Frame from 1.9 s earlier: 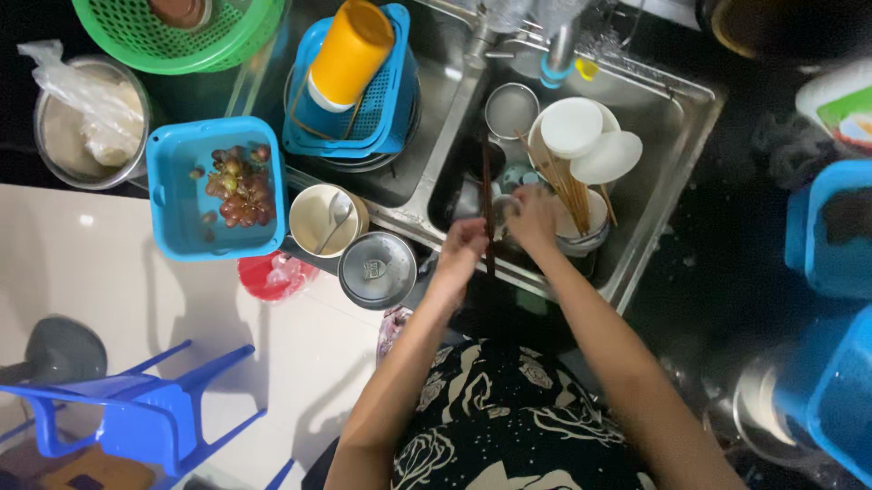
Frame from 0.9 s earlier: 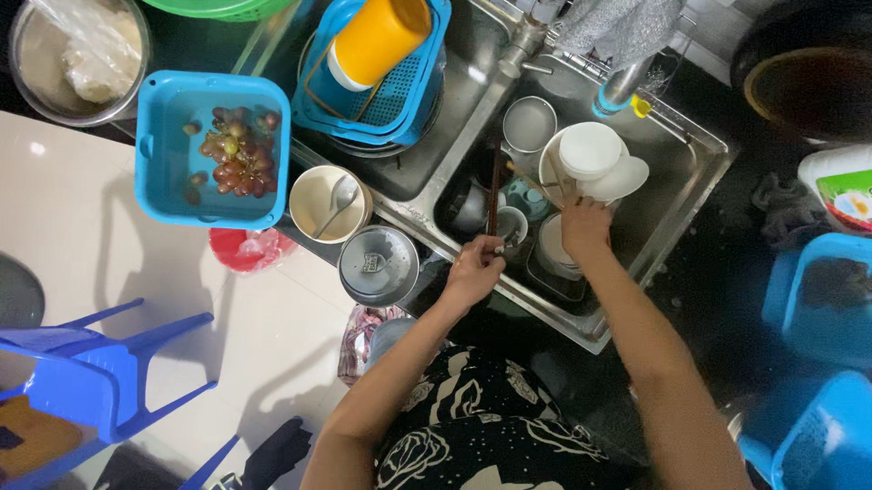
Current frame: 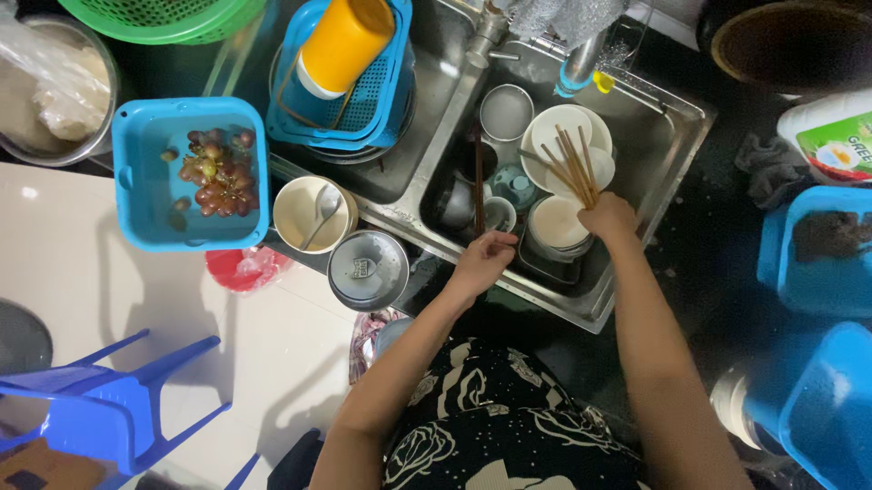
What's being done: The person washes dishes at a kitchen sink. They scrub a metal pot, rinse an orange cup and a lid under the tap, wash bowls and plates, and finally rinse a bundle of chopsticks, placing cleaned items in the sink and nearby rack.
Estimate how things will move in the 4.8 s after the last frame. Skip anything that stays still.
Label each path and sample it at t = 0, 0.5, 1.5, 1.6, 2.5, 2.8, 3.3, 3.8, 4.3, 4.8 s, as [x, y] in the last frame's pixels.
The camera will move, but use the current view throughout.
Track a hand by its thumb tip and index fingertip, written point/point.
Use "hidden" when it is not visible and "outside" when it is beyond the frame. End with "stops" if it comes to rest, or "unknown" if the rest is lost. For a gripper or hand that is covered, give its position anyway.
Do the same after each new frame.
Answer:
bundle of light wooden chopsticks: [578, 177] [576, 218] [522, 182] [524, 179] [531, 167] [529, 170] [546, 174] [611, 126] [586, 128] [558, 118]
left hand: [510, 253]/[514, 241] [524, 243]/[527, 231] [516, 102]/[535, 99] [515, 98]/[534, 102] [523, 97]/[554, 102] [533, 89]/[559, 95] [498, 98]/[496, 102] [499, 114]/[498, 117] [477, 111]/[472, 114] [539, 130]/[524, 150]
right hand: [583, 213]/[595, 208] [580, 255]/[584, 262] [496, 39]/[500, 29] [490, 46]/[497, 33] [546, 77]/[522, 74] [552, 83]/[531, 87] [558, 80]/[548, 109] [673, 60]/[665, 73] [630, 69]/[614, 99] [542, 94]/[532, 102]

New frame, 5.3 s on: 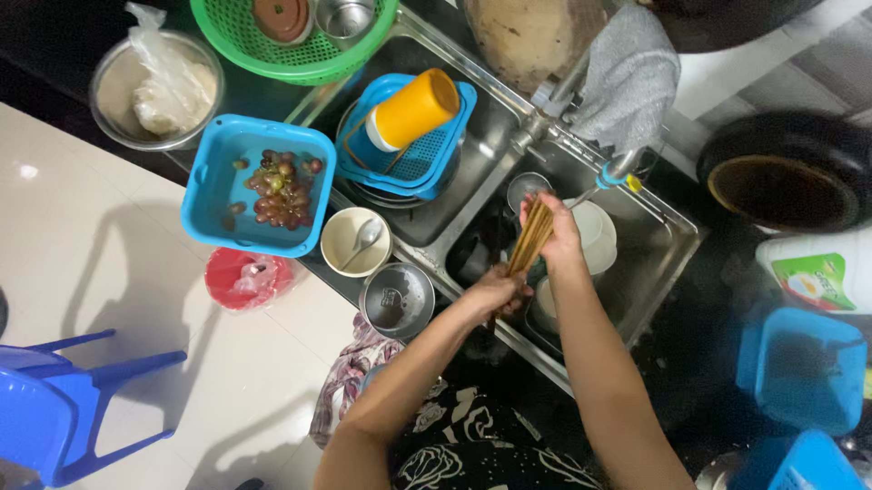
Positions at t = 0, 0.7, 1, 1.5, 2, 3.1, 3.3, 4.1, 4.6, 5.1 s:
bundle of light wooden chopsticks: [523, 252] [561, 232] [563, 234] [548, 250] [593, 231] [537, 242] [539, 240] [545, 227] [557, 220] [618, 231]
left hand: [524, 270]/[522, 271] [562, 195]/[583, 207] [562, 193]/[584, 205] [536, 190]/[566, 206] [507, 219]/[507, 214] [529, 248]/[537, 267] [534, 229]/[548, 257] [546, 230]/[540, 245] [546, 195]/[541, 216] [598, 188]/[567, 201]
right hand: [541, 185]/[530, 189] [570, 186]/[554, 185] [559, 185]/[539, 198] [552, 188]/[533, 201] [630, 190]/[617, 200] [570, 164]/[554, 175] [557, 173]/[545, 185] [547, 177]/[544, 187] [594, 175]/[580, 185] [635, 209]/[627, 213]

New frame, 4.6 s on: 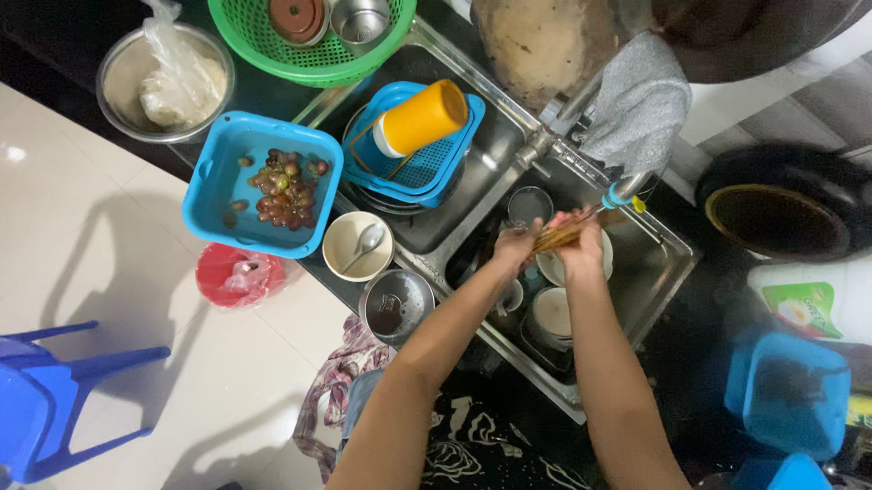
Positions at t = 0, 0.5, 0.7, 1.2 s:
bundle of light wooden chopsticks: [556, 235] [614, 249] [569, 250] [556, 277]
left hand: [547, 210]/[540, 230] [597, 206]/[566, 217] [585, 243]/[568, 256] [559, 171]/[559, 173]
right hand: [593, 194]/[579, 202] [631, 229]/[624, 232] [569, 207]/[567, 214] [539, 260]/[539, 249]

